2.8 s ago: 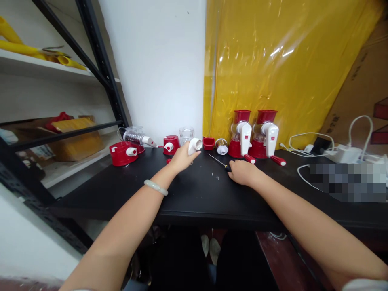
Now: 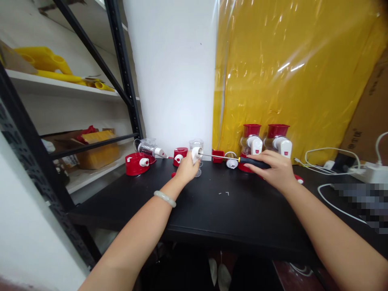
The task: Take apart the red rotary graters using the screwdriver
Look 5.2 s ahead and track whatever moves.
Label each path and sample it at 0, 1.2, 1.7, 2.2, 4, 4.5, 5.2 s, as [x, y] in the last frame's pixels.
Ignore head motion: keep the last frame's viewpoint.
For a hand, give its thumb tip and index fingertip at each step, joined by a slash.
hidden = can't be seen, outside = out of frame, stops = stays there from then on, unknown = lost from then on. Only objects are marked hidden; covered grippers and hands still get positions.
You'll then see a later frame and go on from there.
white crank handle with red grip: [195, 158] [195, 159] [197, 161] [196, 162] [198, 163] [197, 162] [200, 164]
left hand: [199, 160]/[195, 156] [198, 161]/[194, 156] [199, 164]/[196, 160] [200, 165]/[196, 162] [202, 167]/[198, 163] [201, 165]/[197, 162] [204, 168]/[200, 164]
right hand: [248, 163]/[247, 158] [257, 154]/[261, 149] [263, 149]/[261, 151] [265, 150]/[259, 148] [268, 146]/[261, 153] [267, 147]/[262, 149] [277, 145]/[261, 151]

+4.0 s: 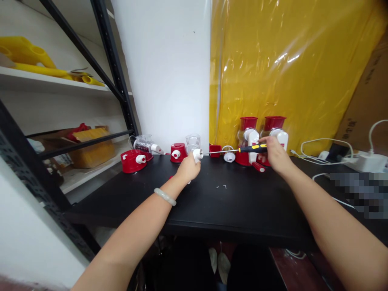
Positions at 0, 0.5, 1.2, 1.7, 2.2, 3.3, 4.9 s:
right hand: [264, 139]/[257, 145] [263, 140]/[259, 142] [272, 137]/[257, 144] [261, 143]/[267, 134] [264, 140]/[267, 134] [269, 142]/[269, 135] [273, 137]/[266, 139]

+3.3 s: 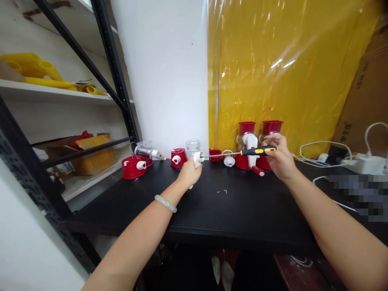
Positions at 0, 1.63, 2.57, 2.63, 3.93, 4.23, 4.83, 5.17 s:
right hand: [267, 146]/[266, 139] [270, 141]/[264, 143] [268, 142]/[262, 144] [265, 142]/[262, 144] [265, 144]/[266, 146] [268, 144]/[270, 145] stops

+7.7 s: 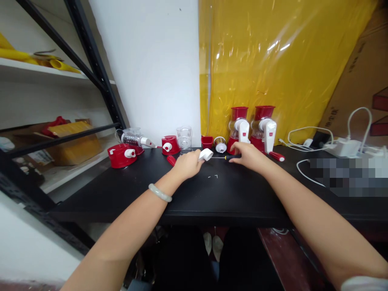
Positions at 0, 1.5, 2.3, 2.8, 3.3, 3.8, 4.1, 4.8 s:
black and yellow screwdriver: [226, 158] hidden hidden hidden hidden hidden hidden [218, 164]
white crank handle with red grip: [202, 157] [208, 160] [207, 162] [207, 161] [208, 161] [207, 162] [206, 165] [207, 153]
left hand: [203, 161]/[200, 158] [209, 165]/[205, 161] [208, 168]/[205, 164] [208, 166]/[204, 162] [208, 167]/[205, 163] [208, 167]/[204, 163] [208, 170]/[204, 167] [209, 161]/[209, 154]
right hand: [230, 160]/[232, 153] [216, 161]/[216, 162] [215, 164]/[216, 166] [215, 162]/[215, 162] [216, 163]/[215, 164] [215, 165]/[216, 167] [215, 167]/[215, 168] [216, 154]/[216, 159]

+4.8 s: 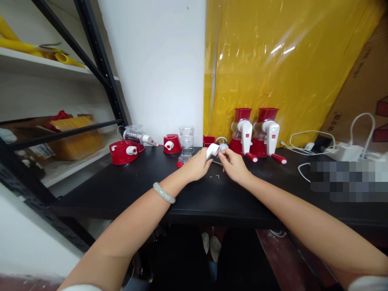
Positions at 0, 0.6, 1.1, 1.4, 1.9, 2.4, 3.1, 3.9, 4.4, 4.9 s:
left hand: [212, 160]/[211, 153] [213, 164]/[214, 151] [216, 162]/[215, 152] [214, 159]/[213, 152] [216, 159]/[216, 153] [217, 159]/[216, 153] [218, 159]/[218, 155] [215, 158]/[213, 157] [209, 150]/[210, 154] [217, 162]/[218, 152]
right hand: [219, 154]/[218, 159] [221, 154]/[221, 160] [220, 153]/[222, 156] [219, 154]/[218, 155] [220, 153]/[223, 158] [220, 152]/[222, 157] [223, 153]/[221, 156] [221, 153]/[220, 154] [216, 172]/[217, 174] [218, 154]/[218, 159]

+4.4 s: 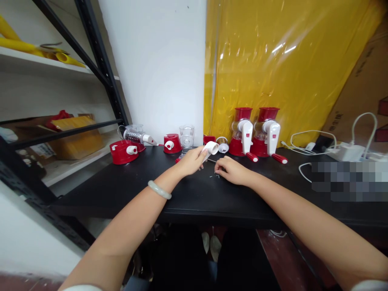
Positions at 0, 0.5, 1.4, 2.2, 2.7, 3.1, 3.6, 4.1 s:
white crank handle with red grip: [207, 150] [214, 154] [199, 141] [199, 155] [164, 146] [173, 149] [168, 150] [170, 154]
white crank cover plate: hidden [219, 154] [220, 151] [210, 165] [166, 159] [174, 160] stops
left hand: [209, 150]/[210, 154] [217, 162]/[218, 152] [206, 148]/[202, 138] [211, 167]/[209, 157] [168, 158]/[165, 151] [177, 159]/[172, 150] [178, 157]/[173, 155] [179, 162]/[172, 155]
right hand: [216, 172]/[217, 174] [218, 154]/[218, 159] [230, 144]/[232, 151] [219, 157]/[221, 164] [217, 158]/[217, 159] stops

